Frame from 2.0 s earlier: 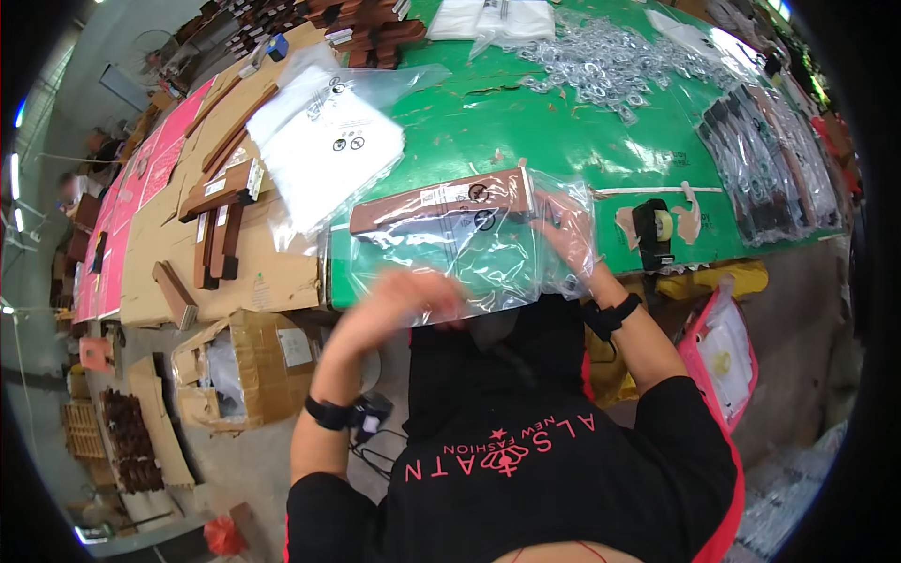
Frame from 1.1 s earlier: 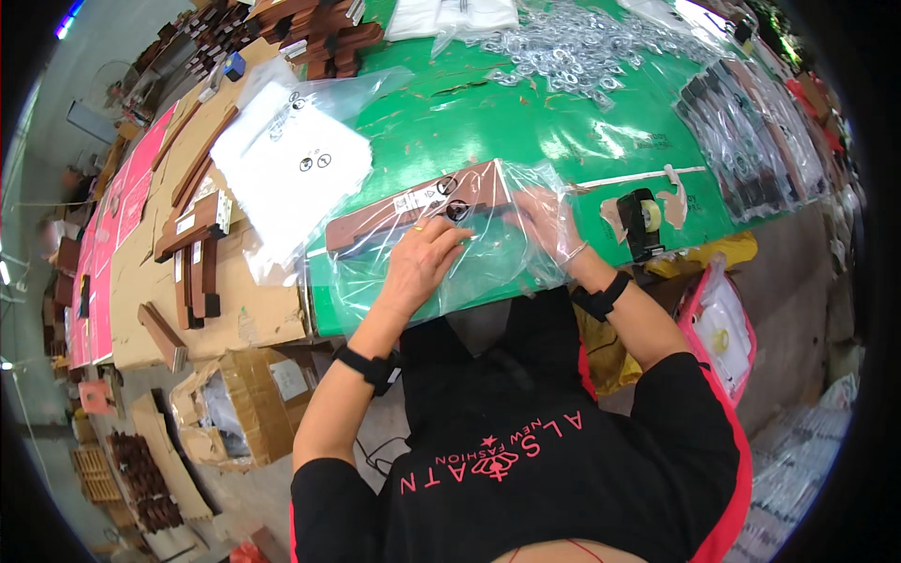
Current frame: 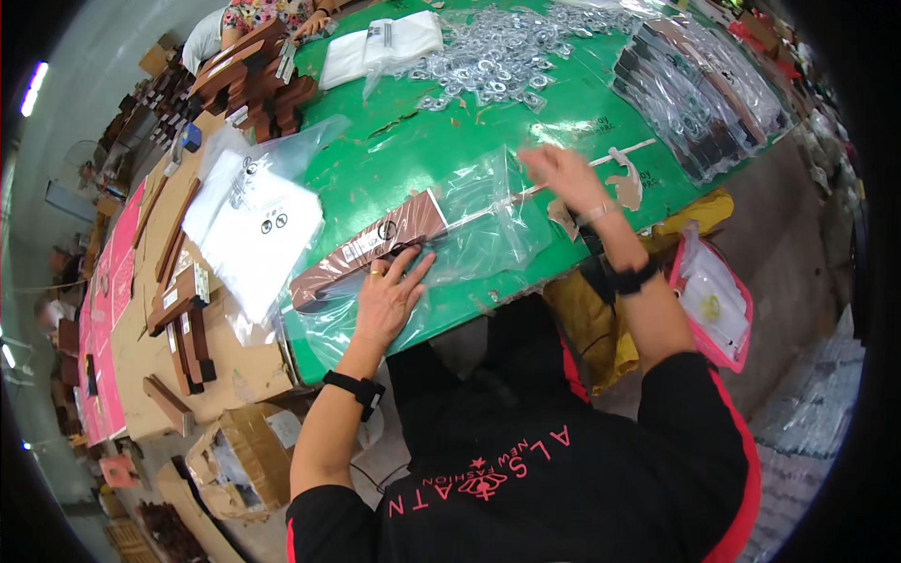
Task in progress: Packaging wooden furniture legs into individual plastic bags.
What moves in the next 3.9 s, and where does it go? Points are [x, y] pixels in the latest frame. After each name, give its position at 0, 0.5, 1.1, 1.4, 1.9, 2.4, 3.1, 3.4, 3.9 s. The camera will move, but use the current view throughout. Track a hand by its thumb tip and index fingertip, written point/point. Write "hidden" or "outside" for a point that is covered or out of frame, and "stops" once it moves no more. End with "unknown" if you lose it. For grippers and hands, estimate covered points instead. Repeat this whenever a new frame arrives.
brown wooden furniture leg set with label: [372, 246] [372, 242] [362, 252] [380, 238] [385, 236] stops
clear plastic bag with warning symbols: [418, 258] [422, 253] [404, 257] [423, 257] [438, 240] [437, 236] [416, 254] stops
left hand: [423, 289]/[433, 256] [442, 300]/[441, 253] [454, 300]/[454, 254] [467, 244]/[469, 226] [472, 248]/[476, 226] [474, 247]/[474, 232] [484, 244]/[481, 234] [490, 232]/[488, 227] [473, 248]/[458, 241]
right hand: [519, 163]/[530, 161] [554, 182]/[565, 164] [474, 175]/[487, 130] [502, 175]/[497, 138] [512, 154]/[516, 154] [516, 142]/[515, 146] [450, 191]/[450, 181] [446, 209]/[436, 187] [453, 199]/[449, 183]

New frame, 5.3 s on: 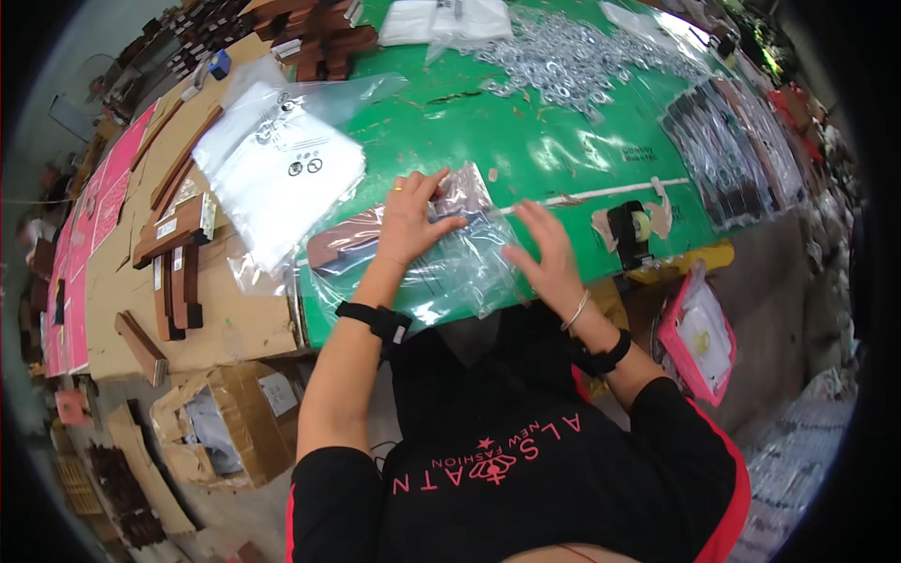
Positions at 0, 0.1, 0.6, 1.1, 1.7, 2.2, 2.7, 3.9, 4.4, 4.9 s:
brown wooden furniture leg set with label: [394, 222] [396, 223] [397, 223] [395, 223] [394, 225] [394, 226] [394, 229] [417, 278] stops
clear plastic bag with warning symbols: [420, 253] [421, 256] [423, 258] [424, 258] [426, 257] [425, 258] [421, 255] [415, 275] stops
left hand: [461, 224]/[447, 171] [456, 228]/[447, 172] [452, 227]/[448, 174] [452, 209]/[445, 175] [452, 214]/[444, 177] [447, 223]/[446, 179] [446, 229]/[447, 196] [309, 293]/[313, 283] [444, 276]/[447, 226] [447, 237]/[455, 222]
right hand: [494, 270]/[504, 213] [508, 250]/[532, 215] [521, 259]/[532, 221] [481, 275]/[515, 218] [518, 257]/[526, 225] [527, 267]/[520, 237] [494, 237]/[483, 232] [499, 237]/[475, 223] [489, 249]/[476, 233] [486, 252]/[487, 225]

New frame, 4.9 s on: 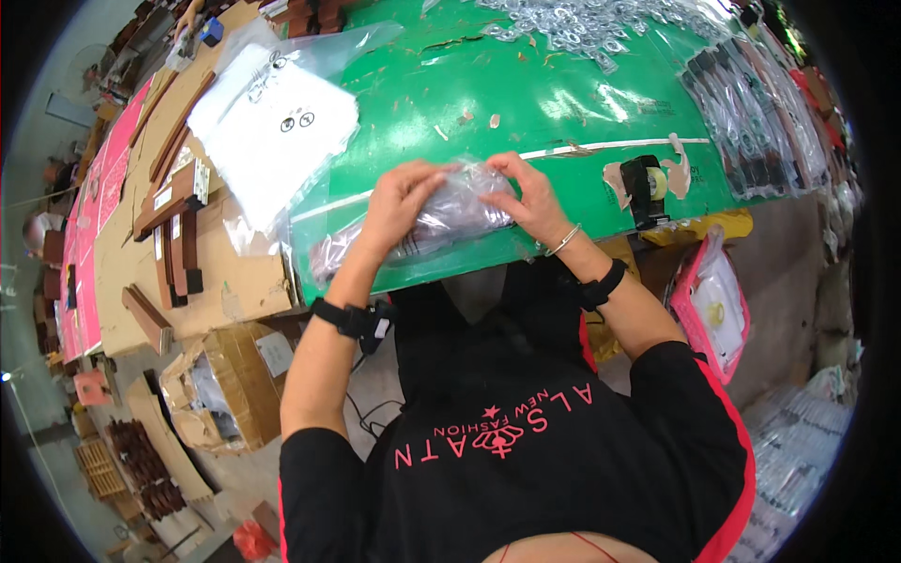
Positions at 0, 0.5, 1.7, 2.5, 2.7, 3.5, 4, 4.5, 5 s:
brown wooden furniture leg set with label: [415, 228] [410, 223] [390, 206] [380, 173] stops
clear plastic bag with warning symbols: [412, 224] [408, 215] [413, 235] [446, 175] [440, 184] [431, 201] [408, 211] [441, 193] [446, 194]
small packet of metal washers: hidden hidden hidden [593, 71] [593, 61] [486, 143] [418, 203] hidden hidden
left hand: [444, 182]/[453, 166] [362, 208]/[345, 143] [447, 231]/[451, 206] [464, 189]/[469, 143] [518, 135]/[547, 99] [532, 136]/[546, 120] [556, 160]/[567, 141] [448, 223]/[455, 211] [469, 184]/[479, 165]
right hand: [487, 199]/[487, 170] [487, 178]/[490, 159] [473, 223]/[469, 168] [594, 72]/[598, 70] [592, 61]/[591, 62] [521, 153]/[509, 137] [514, 178]/[492, 162] [581, 157]/[552, 145] [520, 101]/[554, 74]

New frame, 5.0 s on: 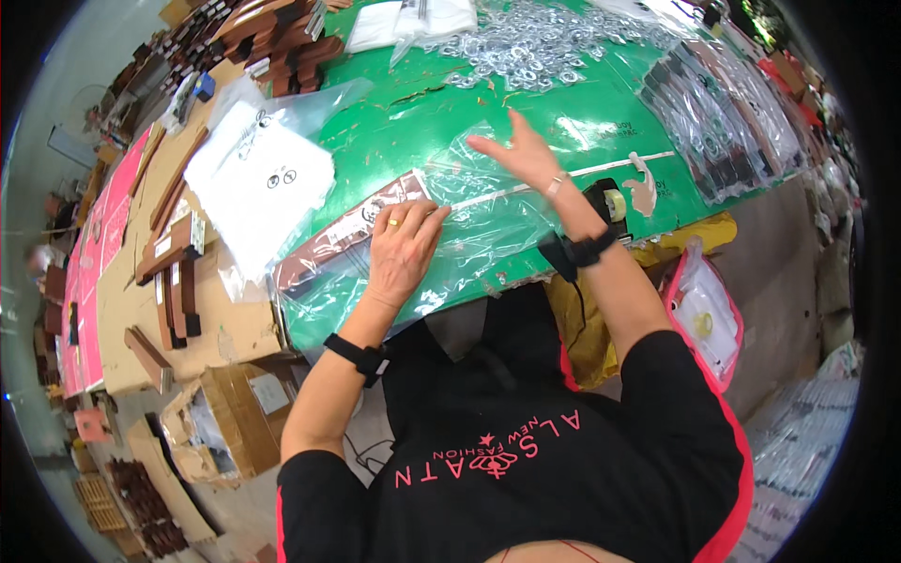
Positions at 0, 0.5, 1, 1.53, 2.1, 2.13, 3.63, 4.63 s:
clear plastic bag with warning symbols: [415, 239] [413, 242] [409, 236] [377, 259] [379, 264] [379, 265] [380, 268] [359, 254]
left hand: [435, 228]/[442, 210] [448, 198]/[437, 197] [419, 159]/[425, 141] [358, 146]/[389, 126] [395, 207]/[403, 194] [396, 206]/[403, 193] [412, 240]/[415, 202] [326, 332]/[319, 309]
right hand: [478, 145]/[511, 113] [471, 164]/[480, 166] [468, 171]/[470, 158] [393, 231]/[395, 218] [455, 314]/[446, 263] [479, 295]/[481, 238] [447, 234]/[437, 218] [416, 199]/[421, 184]

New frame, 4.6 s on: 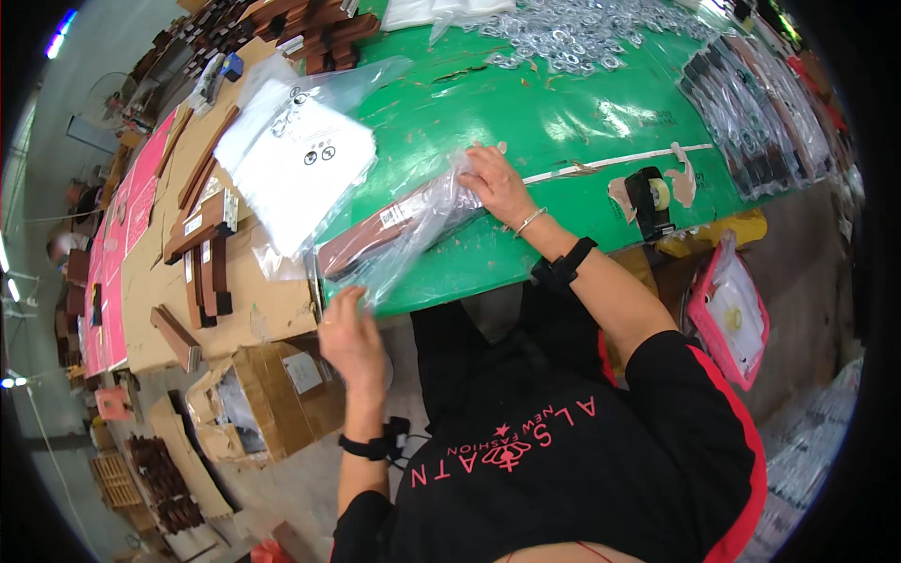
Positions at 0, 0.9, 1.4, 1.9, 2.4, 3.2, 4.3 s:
brown wooden furniture leg set with label: [398, 220] [406, 224] [409, 221] [407, 227] [410, 219] [449, 226] [519, 240]
clear plastic bag with warning symbols: [401, 234] [403, 221] [406, 218] [407, 225] [407, 217] [449, 226] [519, 240]
left hand: [366, 312]/[360, 288] [451, 197]/[434, 154] [446, 171]/[442, 181] [445, 169]/[439, 179] [445, 171]/[438, 182] [506, 187]/[509, 168] [574, 235]/[593, 206]
right hand: [461, 179]/[465, 164] [472, 187]/[481, 173] [472, 193]/[473, 153] [459, 170]/[477, 170] [458, 168]/[475, 184] [526, 179]/[513, 161] [637, 219]/[664, 205]

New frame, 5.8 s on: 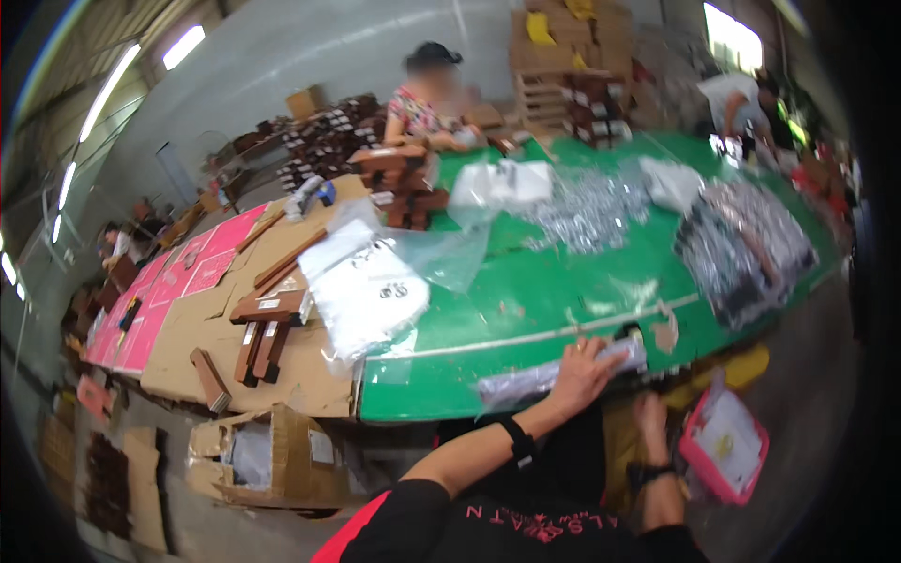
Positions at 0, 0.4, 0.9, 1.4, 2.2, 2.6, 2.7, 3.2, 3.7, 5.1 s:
brown wooden furniture leg set with label: [556, 376] [480, 368] [487, 374] [490, 378] [487, 357] [486, 350] [478, 351] [475, 352] [481, 348] [520, 342]
clear plastic bag with warning symbols: [556, 376] [480, 368] [486, 378] [490, 380] [487, 357] [486, 350] [478, 351] [472, 352] [481, 348] [520, 342]
strip of clear tape: hidden [574, 333] [559, 342] [562, 349] [552, 339] hidden hidden hidden hidden hidden
left hand: [606, 378]/[623, 356] [527, 359]/[544, 337] [536, 371]/[556, 350] [539, 368]/[553, 348] [535, 353]/[535, 327] [535, 344]/[530, 318] [530, 343]/[526, 318] [439, 408]/[388, 350] [426, 346]/[428, 349] [483, 393]/[480, 391]
right hand: [633, 408]/[638, 408] [576, 338]/[576, 338] [557, 345]/[560, 347] [563, 356]/[576, 340] [549, 343]/[567, 333] [563, 336]/[580, 296] [543, 337]/[549, 290] [526, 350]/[527, 306] [530, 357]/[534, 312] [613, 355]/[626, 336]

